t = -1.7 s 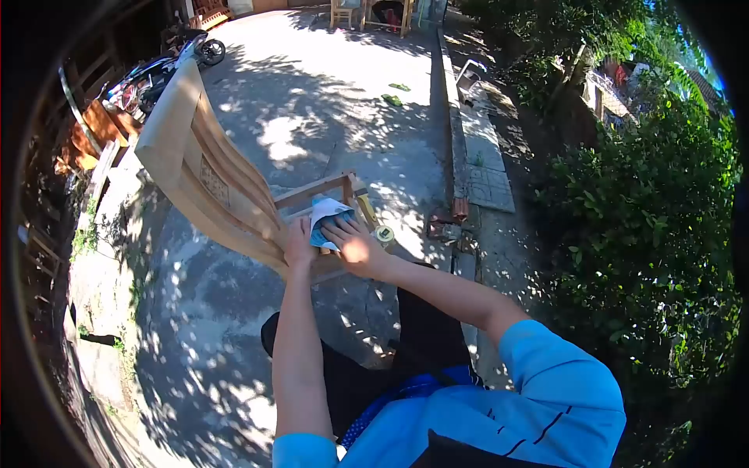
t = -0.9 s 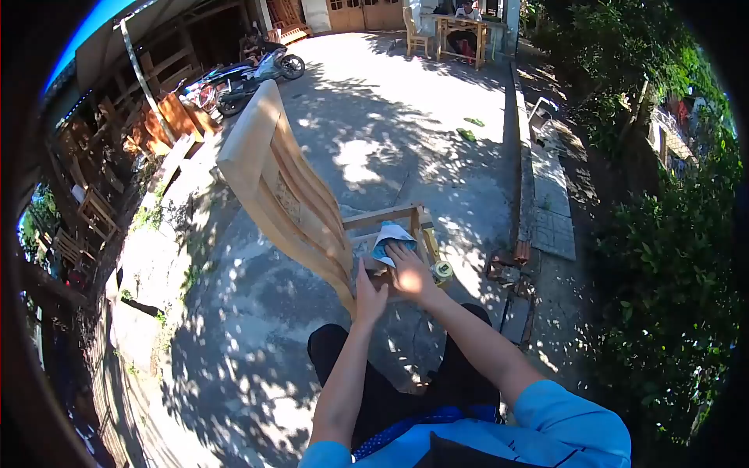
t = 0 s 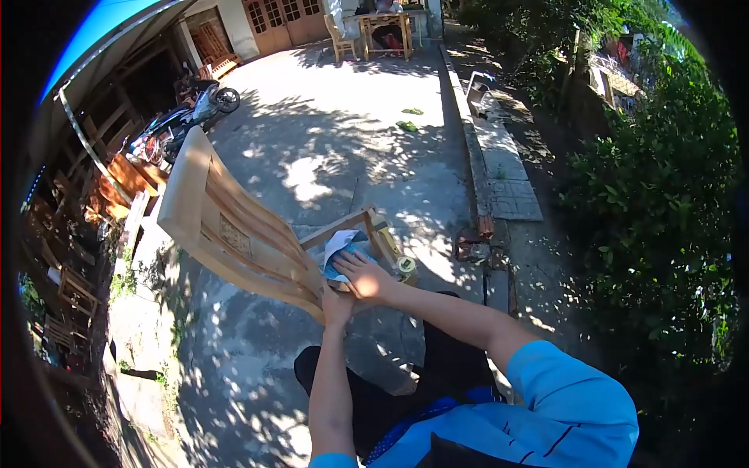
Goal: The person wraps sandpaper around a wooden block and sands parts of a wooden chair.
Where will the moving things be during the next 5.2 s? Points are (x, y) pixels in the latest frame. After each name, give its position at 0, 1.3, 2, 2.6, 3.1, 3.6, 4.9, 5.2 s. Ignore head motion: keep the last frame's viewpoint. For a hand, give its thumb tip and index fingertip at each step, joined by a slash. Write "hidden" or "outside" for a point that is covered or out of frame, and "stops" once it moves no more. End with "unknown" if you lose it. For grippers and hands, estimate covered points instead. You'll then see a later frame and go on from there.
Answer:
blue and white sandpaper sheet: (343, 253) (338, 261) (340, 254) (340, 255) (330, 270) (345, 252) (325, 269) (331, 259)
right hand: (348, 283)/(335, 264) (345, 289)/(335, 274) (342, 277)/(335, 264) (351, 280)/(339, 260) (354, 297)/(334, 280) (357, 285)/(344, 265) (348, 292)/(328, 280) (349, 278)/(333, 268)

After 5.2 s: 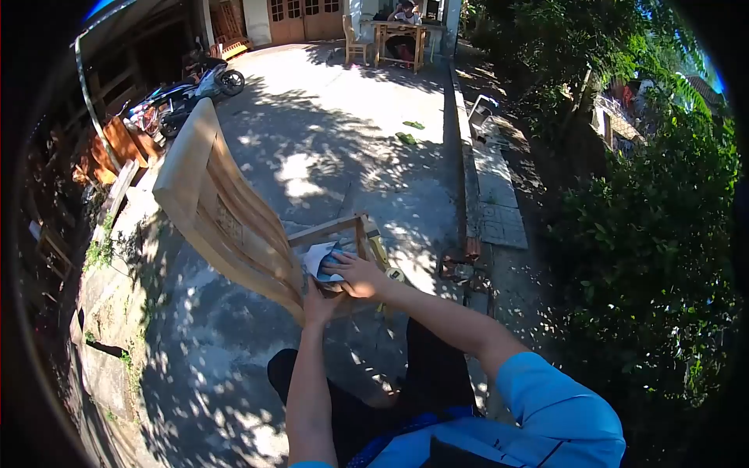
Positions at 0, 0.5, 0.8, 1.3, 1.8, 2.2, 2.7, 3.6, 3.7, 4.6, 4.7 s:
blue and white sandpaper sheet: (324, 261) (318, 268) (312, 270) (327, 263) (325, 265) (327, 266) (326, 268) (341, 262) (346, 260) (374, 263) (373, 264)
dark wooden block: (331, 284) (329, 288) (327, 291) (330, 288) (329, 288) (331, 290) (331, 290) (343, 285) (348, 283) (358, 285) (355, 286)
left hand: (346, 291)/(319, 273) (345, 291)/(319, 271) (345, 297)/(321, 274) (347, 290)/(330, 272) (348, 294)/(323, 274) (350, 296)/(324, 274) (349, 298)/(323, 276) (361, 299)/(335, 275) (363, 297)/(337, 271) (351, 313)/(342, 266) (345, 311)/(341, 265)
right hand: (340, 283)/(325, 270) (336, 283)/(323, 272) (337, 291)/(322, 279) (344, 288)/(331, 270) (343, 285)/(332, 270) (345, 287)/(335, 272) (345, 289)/(335, 274) (360, 288)/(353, 269) (366, 277)/(361, 263) (378, 277)/(379, 279) (374, 282)/(376, 281)

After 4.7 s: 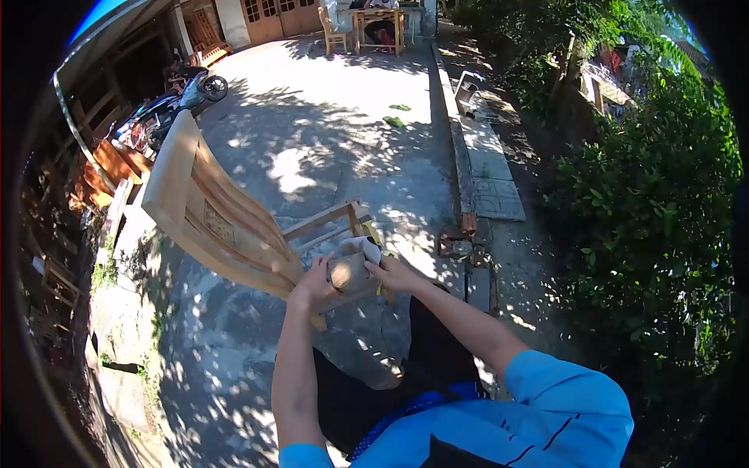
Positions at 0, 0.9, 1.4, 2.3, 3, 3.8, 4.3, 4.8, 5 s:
blue and white sandpaper sheet: (364, 248) (375, 251) (377, 250) (353, 250) (358, 262) (320, 284) (320, 282) (328, 271) (330, 272)
dark wooden block: (349, 271) (354, 269) (350, 259) (338, 271) (332, 284) (328, 291) stops
left hand: (341, 298)/(333, 253) (336, 284)/(335, 257) (360, 285)/(326, 241) (348, 282)/(318, 253) (346, 307)/(312, 302) (340, 316)/(307, 309) stops
right hand: (366, 266)/(370, 265) (371, 270)/(363, 246) (373, 260)/(371, 259) (350, 266)/(345, 259) (366, 269)/(364, 265) (334, 303)/(324, 293) (344, 297)/(328, 285) (347, 297)/(333, 278) (347, 297)/(334, 279)

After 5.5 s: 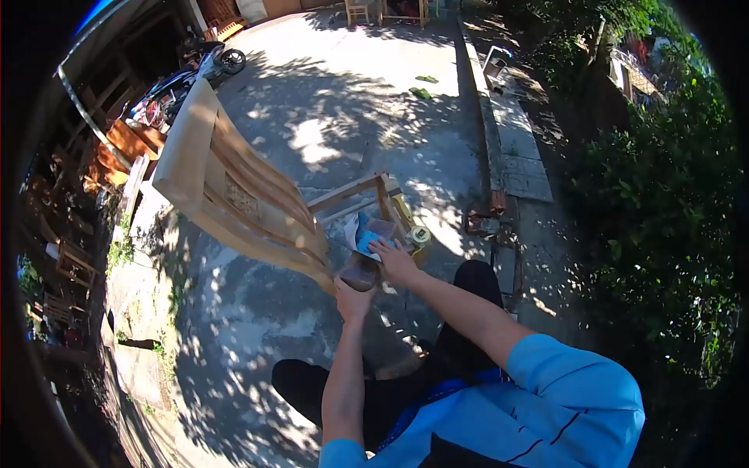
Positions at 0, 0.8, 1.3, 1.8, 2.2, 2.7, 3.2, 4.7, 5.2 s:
blue and white sandpaper sheet: (364, 235) (348, 262) (357, 243) (365, 240) (369, 235) (364, 248) (348, 247) (377, 230) (381, 233)
dark wooden block: (366, 257) (364, 267) (365, 263) (366, 266) (367, 267) (362, 273) (364, 264) stops
right hand: (378, 264)/(370, 247) (378, 277)/(358, 264) (374, 265)/(357, 245) (379, 263)/(368, 245) (390, 260)/(374, 242) (366, 282)/(360, 264) (366, 256)/(356, 241) (363, 259)/(361, 243) (369, 261)/(361, 251)

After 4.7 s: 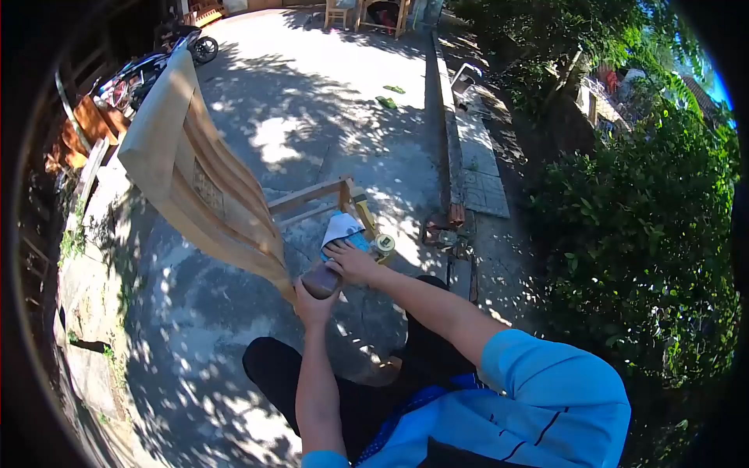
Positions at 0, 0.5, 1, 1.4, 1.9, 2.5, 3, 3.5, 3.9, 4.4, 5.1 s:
blue and white sandpaper sheet: (344, 235) (348, 239) (334, 232) (335, 232) (337, 233) (335, 235) (336, 232) (336, 233) (336, 234) (335, 234) (317, 262)

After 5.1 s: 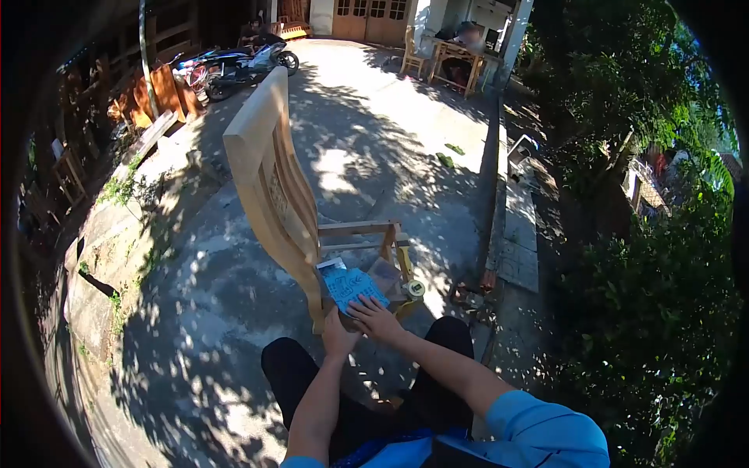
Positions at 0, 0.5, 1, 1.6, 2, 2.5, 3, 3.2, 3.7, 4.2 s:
blue and white sandpaper sheet: (352, 288) (354, 283) (350, 282) (350, 282) (348, 283) (387, 262) (388, 267) (359, 281) (363, 278) (375, 273)
dark wooden block: (369, 291) (372, 287) (365, 290) (367, 295) (364, 297) (363, 299) (363, 302) (356, 308) (353, 312) (357, 307)
right hand: (357, 323)/(348, 309) (348, 315)/(343, 300) (351, 314)/(346, 299) (361, 304)/(357, 292) (365, 299)/(363, 290) (373, 282)/(369, 272) (372, 288)/(368, 278) (356, 315)/(347, 304) (356, 310)/(348, 301) (362, 299)/(357, 287)

